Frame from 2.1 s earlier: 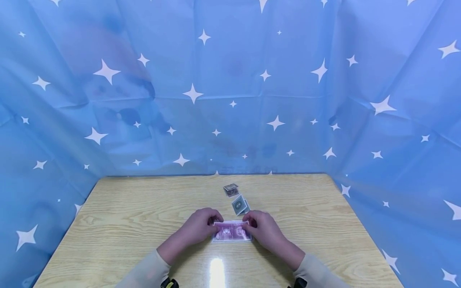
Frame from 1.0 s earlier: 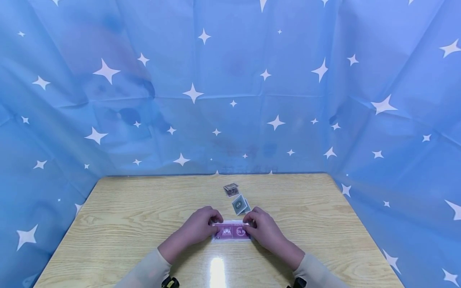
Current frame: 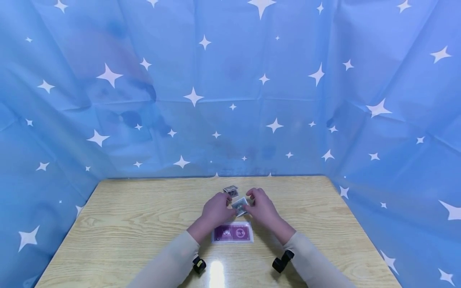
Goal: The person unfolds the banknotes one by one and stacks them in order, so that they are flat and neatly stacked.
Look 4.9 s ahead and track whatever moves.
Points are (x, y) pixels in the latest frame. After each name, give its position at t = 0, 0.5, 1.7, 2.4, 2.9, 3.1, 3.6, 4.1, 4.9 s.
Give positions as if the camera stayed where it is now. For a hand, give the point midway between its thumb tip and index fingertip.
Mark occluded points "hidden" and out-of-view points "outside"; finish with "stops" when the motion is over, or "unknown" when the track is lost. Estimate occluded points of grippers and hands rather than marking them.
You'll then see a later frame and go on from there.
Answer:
green banknote: (240, 206) (240, 208) (241, 205) (234, 205) (234, 206) (234, 207) (232, 207) (229, 208) (230, 213)
left hand: (240, 207) (241, 209) (244, 201) (234, 200) (237, 202) (236, 202) (232, 203) (229, 205) (229, 210)

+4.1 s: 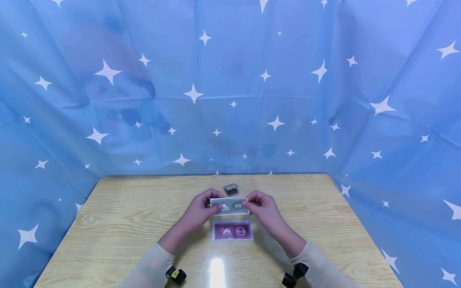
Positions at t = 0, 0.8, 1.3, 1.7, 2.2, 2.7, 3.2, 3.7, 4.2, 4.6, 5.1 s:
green banknote: (230, 206) (231, 212) (232, 220) (233, 225) (233, 228) stops
left hand: (229, 203) (229, 208) (231, 215) (231, 220) (231, 224) (230, 224) (229, 226) (228, 226) (228, 226) (227, 212) (229, 185)
right hand: (249, 203) (249, 206) (249, 214) (249, 219) (249, 222) (248, 224) (248, 226) (248, 226) (248, 226) (250, 208) (244, 182)

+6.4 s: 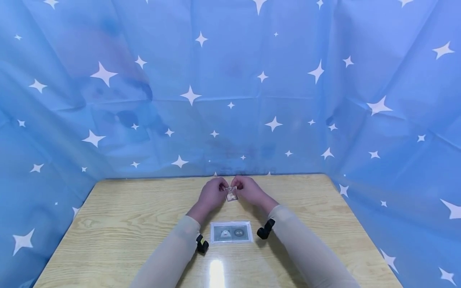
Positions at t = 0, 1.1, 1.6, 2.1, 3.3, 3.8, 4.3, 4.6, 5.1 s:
tan banknote: (231, 194) (230, 188) (230, 194) (228, 198) (228, 198) (229, 197) (228, 199) (229, 200) (230, 206)
left hand: (233, 190) (230, 185) (232, 197) (232, 193) (233, 193) (230, 193) (225, 196) (227, 196) (229, 202)
right hand: (238, 190) (240, 187) (238, 187) (236, 191) (238, 194) (241, 193) (244, 194) (243, 194) (244, 200)

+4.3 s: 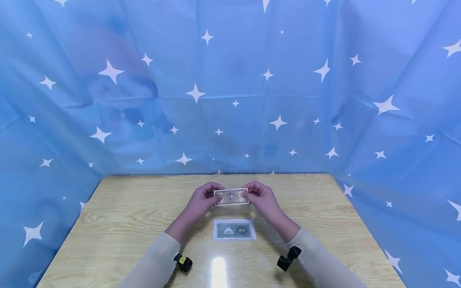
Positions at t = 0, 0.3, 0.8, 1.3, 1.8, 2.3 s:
tan banknote: (232, 197) (233, 198) (234, 204) (234, 215) (234, 224) (234, 229)
left hand: (229, 193) (231, 194) (232, 199) (232, 212) (232, 221) (232, 225)
right hand: (248, 192) (247, 192) (248, 198) (247, 210) (246, 220) (245, 224)

